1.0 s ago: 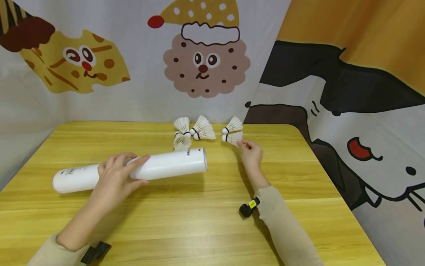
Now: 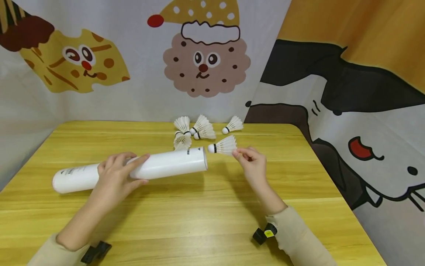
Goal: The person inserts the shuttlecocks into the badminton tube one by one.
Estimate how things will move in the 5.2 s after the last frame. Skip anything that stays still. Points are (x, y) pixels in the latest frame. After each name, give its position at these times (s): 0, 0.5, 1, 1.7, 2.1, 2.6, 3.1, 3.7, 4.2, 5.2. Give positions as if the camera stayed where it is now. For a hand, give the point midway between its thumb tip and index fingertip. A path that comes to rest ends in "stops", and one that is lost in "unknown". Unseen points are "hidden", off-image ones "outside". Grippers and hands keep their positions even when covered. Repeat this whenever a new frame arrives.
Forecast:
white feather shuttlecock: (224, 146) (216, 154) (211, 156) (208, 157) hidden hidden hidden hidden hidden hidden
right hand: (235, 152) (227, 159) (219, 162) (210, 162) (207, 165) (206, 164) (217, 143) (216, 134) (215, 134) (220, 138)

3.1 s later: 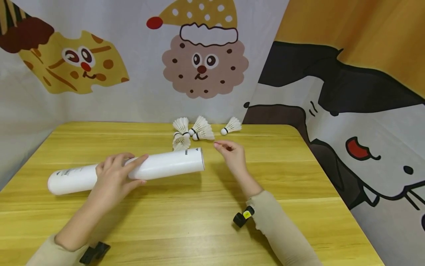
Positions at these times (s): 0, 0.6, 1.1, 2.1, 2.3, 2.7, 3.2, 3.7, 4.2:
white feather shuttlecock: (205, 134) (205, 134) (204, 134) (208, 135) (209, 138) (213, 144) (217, 148) (209, 154) (206, 156)
right hand: (216, 143) (215, 135) (214, 135) (218, 138) (220, 141) (225, 149) (230, 155) (222, 162) (211, 166)

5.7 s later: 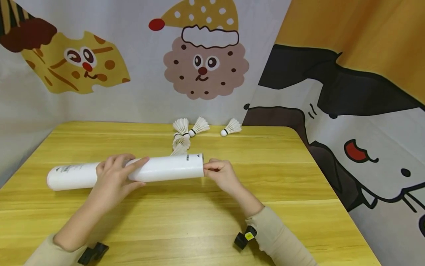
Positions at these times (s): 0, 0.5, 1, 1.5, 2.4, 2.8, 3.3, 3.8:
right hand: (202, 171) (203, 169) (214, 156) (234, 138) (242, 129) (240, 129) (238, 134) (238, 136)

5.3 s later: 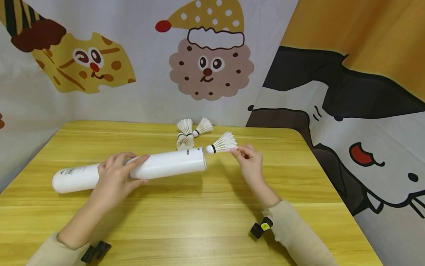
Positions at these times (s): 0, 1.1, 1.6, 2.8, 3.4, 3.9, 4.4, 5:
white badminton tube: (129, 169) (130, 170) (129, 170) (129, 172) (120, 168) (109, 169) (100, 169) (98, 169)
white feather shuttlecock: (222, 144) (209, 156) (206, 158) hidden hidden hidden hidden hidden
left hand: (148, 170) (148, 170) (148, 171) (150, 173) (140, 168) (129, 167) (123, 166) (120, 166)
right hand: (233, 151) (211, 166) (207, 167) (204, 168) (207, 161) (205, 160) (202, 156) (192, 157)

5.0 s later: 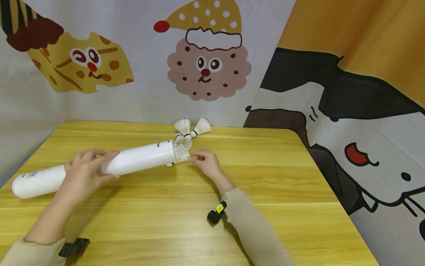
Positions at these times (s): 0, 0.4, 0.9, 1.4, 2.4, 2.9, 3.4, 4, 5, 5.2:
white badminton tube: (95, 168) (94, 169) (95, 169) (95, 169) (97, 170) (99, 170) (100, 171) (102, 173) stops
white feather shuttlecock: (181, 157) (181, 157) (186, 152) (194, 144) (186, 150) (184, 153) (185, 155) hidden hidden hidden
left hand: (118, 166) (117, 166) (118, 168) (118, 167) (120, 168) (123, 167) (124, 169) (127, 171) stops
right hand: (189, 157) (190, 159) (198, 154) (207, 148) (194, 157) (189, 160) (186, 162) (184, 165) stops

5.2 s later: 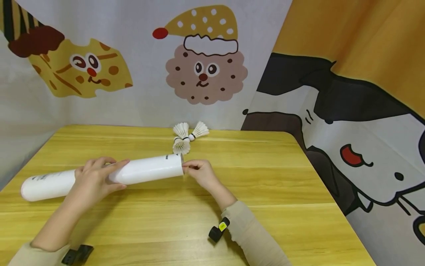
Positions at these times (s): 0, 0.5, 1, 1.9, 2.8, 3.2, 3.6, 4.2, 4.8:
white feather shuttlecock: (181, 146) (181, 146) (181, 146) (181, 145) (187, 150) (196, 154) (201, 157) (202, 161) (195, 171)
right hand: (183, 168) (196, 155) (193, 149) (189, 145) (197, 150) (204, 156) (209, 159) (213, 161) (201, 168)

